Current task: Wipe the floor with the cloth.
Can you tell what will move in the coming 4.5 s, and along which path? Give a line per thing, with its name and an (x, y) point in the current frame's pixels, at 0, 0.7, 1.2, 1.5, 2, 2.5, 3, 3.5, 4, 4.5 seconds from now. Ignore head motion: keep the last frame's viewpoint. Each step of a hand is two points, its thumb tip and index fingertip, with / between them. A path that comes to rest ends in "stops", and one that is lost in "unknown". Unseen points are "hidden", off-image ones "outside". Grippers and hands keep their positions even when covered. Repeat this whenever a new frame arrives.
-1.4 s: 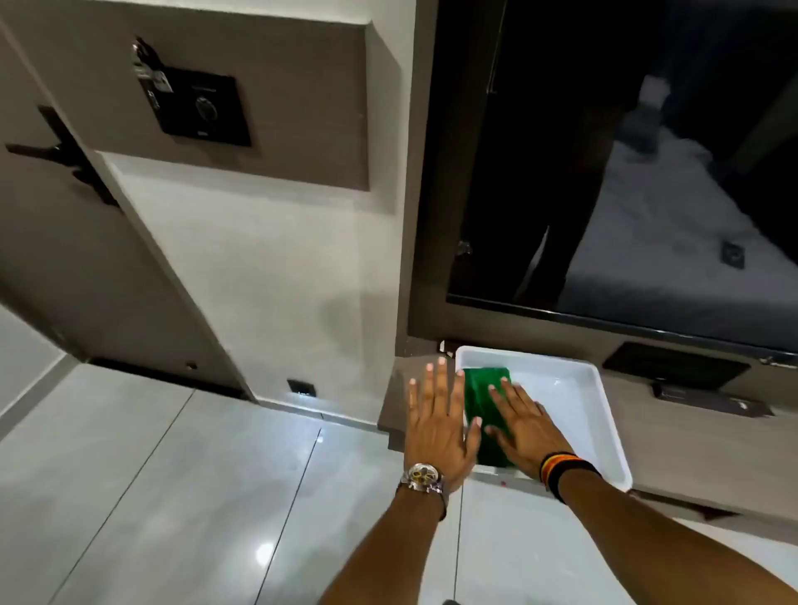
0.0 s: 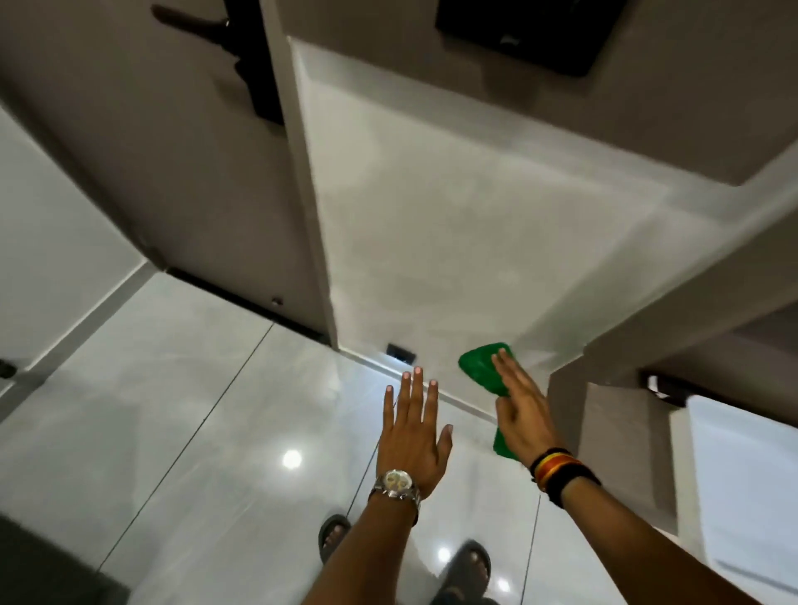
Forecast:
green folded cloth: (495, 389) (423, 438) (402, 423) (407, 417) (436, 408) (423, 403) (388, 388) (364, 374) (362, 375) (378, 383)
left hand: (448, 425)/(429, 383) (388, 448)/(377, 430) (372, 429)/(362, 413) (367, 410)/(356, 394) (362, 408)/(349, 394) (362, 409)/(349, 394) (359, 405)/(347, 393) (349, 403)/(335, 390) stops
right hand: (510, 401)/(496, 356) (423, 434)/(424, 422) (400, 425)/(400, 415) (400, 430)/(393, 415) (432, 418)/(425, 401) (416, 412)/(411, 396) (380, 396)/(377, 381) (357, 383)/(353, 368) (352, 382)/(350, 367) (368, 389)/(367, 374)

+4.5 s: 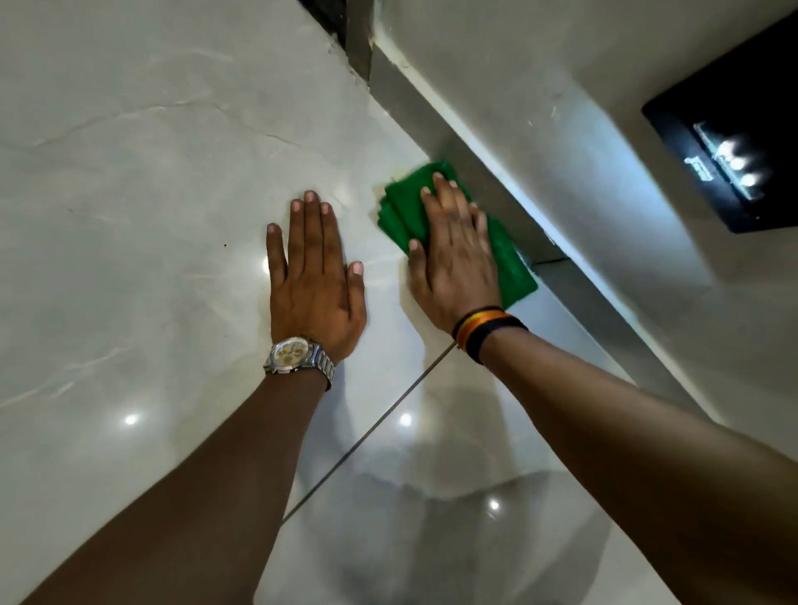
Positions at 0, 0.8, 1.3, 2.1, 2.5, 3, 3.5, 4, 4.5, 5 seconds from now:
green folded cloth: (455, 234) (522, 301) (521, 291) (592, 372) (562, 337) (565, 338) (405, 172) (362, 129) (395, 155) (640, 462)
left hand: (347, 260)/(314, 203) (409, 305)/(374, 253) (406, 306)/(375, 251) (348, 258)/(314, 199) (347, 258)/(315, 200) (343, 256)/(310, 199) (346, 256)/(313, 199) (349, 256)/(315, 202) (347, 260)/(314, 203) (288, 503)/(252, 379)
right hand: (420, 241)/(430, 192) (488, 313)/(493, 270) (490, 309)/(489, 265) (558, 384)/(566, 338) (533, 355)/(536, 309) (530, 354)/(533, 306) (367, 184)/(375, 133) (327, 142)/(336, 92) (384, 181)/(362, 126) (687, 485)/(649, 387)

